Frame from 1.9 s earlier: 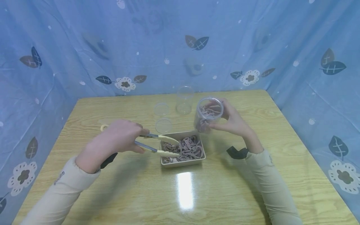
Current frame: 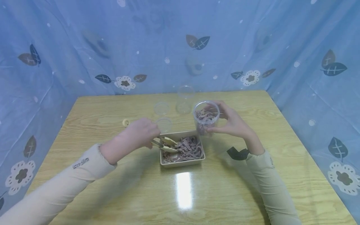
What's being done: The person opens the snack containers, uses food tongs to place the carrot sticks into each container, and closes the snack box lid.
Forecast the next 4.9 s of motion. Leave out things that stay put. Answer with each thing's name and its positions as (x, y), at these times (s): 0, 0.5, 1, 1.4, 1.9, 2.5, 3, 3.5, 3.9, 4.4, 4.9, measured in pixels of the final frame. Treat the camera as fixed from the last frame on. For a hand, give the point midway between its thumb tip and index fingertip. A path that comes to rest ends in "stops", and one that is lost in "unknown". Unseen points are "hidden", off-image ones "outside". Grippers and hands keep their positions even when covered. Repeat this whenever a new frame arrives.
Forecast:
metal food tongs with yellow tips: (157, 140) (155, 139) (151, 139) (147, 138) (142, 137) (140, 134) (151, 133) (155, 130) (142, 126) (138, 132) (137, 130)
clear plastic snack jar: (205, 118) (206, 121) (207, 124) (207, 126) (208, 129) (202, 135) (200, 137) (201, 134) (202, 126) (206, 115) (202, 114)
left hand: (150, 145) (148, 145) (144, 146) (143, 147) (142, 146) (142, 142) (152, 142) (156, 138) (144, 136) (140, 140) (139, 140)
right hand: (210, 118) (209, 121) (209, 125) (208, 128) (207, 130) (201, 136) (197, 138) (198, 136) (205, 128) (210, 114) (205, 113)

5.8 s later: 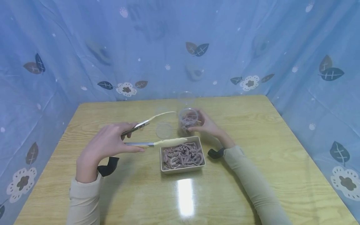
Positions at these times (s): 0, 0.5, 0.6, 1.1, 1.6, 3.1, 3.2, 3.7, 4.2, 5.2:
metal food tongs with yellow tips: (138, 135) (135, 133) (134, 133) (136, 136) (141, 141) (147, 150) (148, 150) (151, 150) (154, 150) (160, 146)
clear plastic snack jar: (186, 103) (186, 103) (186, 103) (186, 103) (185, 104) (206, 107) (208, 109) (209, 129) (209, 137) (209, 137)
left hand: (138, 145) (136, 144) (135, 143) (137, 145) (140, 152) (146, 159) (147, 158) (148, 160) (152, 161) (158, 154)
right hand: (191, 120) (192, 117) (195, 114) (196, 101) (191, 100) (209, 101) (210, 103) (213, 124) (212, 134) (210, 136)

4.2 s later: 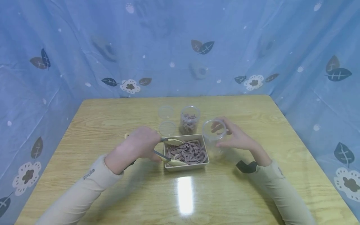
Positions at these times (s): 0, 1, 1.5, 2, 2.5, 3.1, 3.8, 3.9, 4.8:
metal food tongs with yellow tips: (158, 147) (164, 143) (161, 142) (155, 141) (149, 139) (148, 138) (152, 136) (154, 135) (157, 130)
clear plastic snack jar: (214, 136) (213, 136) (214, 135) (216, 134) (216, 135) (205, 138) (202, 140) (202, 140) (203, 135)
left hand: (156, 158) (161, 151) (157, 149) (152, 148) (147, 147) (147, 146) (149, 145) (150, 143) (159, 138)
right hand: (216, 133) (214, 134) (215, 135) (215, 134) (212, 136) (201, 138) (198, 140) (197, 140) (198, 136)

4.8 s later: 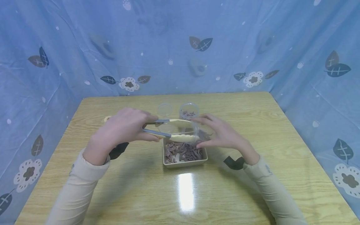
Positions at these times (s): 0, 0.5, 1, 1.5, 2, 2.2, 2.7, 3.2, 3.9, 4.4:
metal food tongs with yellow tips: (155, 128) (147, 130) (153, 136) (160, 138) (166, 138) (168, 137) (168, 136) (167, 136) (159, 133) (151, 132)
clear plastic snack jar: (201, 132) (205, 128) (210, 129) (211, 132) (211, 133) (211, 133) (211, 133) (211, 132) (214, 130) (213, 133)
left hand: (157, 135) (147, 138) (154, 140) (160, 142) (164, 142) (164, 141) (164, 141) (164, 140) (159, 140) (153, 137)
right hand: (196, 134) (207, 128) (213, 127) (212, 131) (213, 132) (212, 131) (211, 131) (212, 132) (214, 130) (210, 134)

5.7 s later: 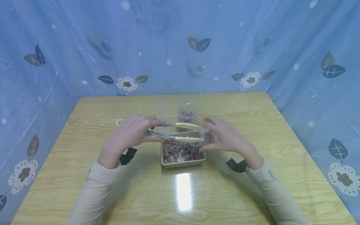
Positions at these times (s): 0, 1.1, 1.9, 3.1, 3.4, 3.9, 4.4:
metal food tongs with yellow tips: (163, 129) (152, 131) (167, 136) (165, 136) (161, 136) (155, 135) (149, 134)
clear plastic snack jar: (204, 134) (208, 129) (209, 134) (208, 133) (209, 132) (211, 132) (208, 135)
left hand: (165, 134) (154, 134) (167, 140) (163, 142) (162, 141) (156, 139) (151, 139)
right hand: (198, 136) (208, 129) (210, 135) (209, 135) (210, 133) (210, 133) (205, 134)

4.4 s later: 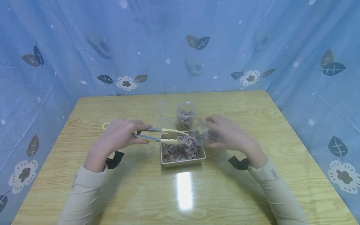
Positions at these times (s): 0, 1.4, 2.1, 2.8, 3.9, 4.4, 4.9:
metal food tongs with yellow tips: (148, 133) (156, 129) (157, 130) (149, 131) (165, 141) stops
clear plastic snack jar: (207, 134) (203, 133) (204, 133) (208, 125) (207, 130) stops
left hand: (150, 138) (158, 132) (158, 134) (150, 134) (164, 149) stops
right hand: (204, 133) (198, 133) (199, 134) (209, 126) (210, 131) stops

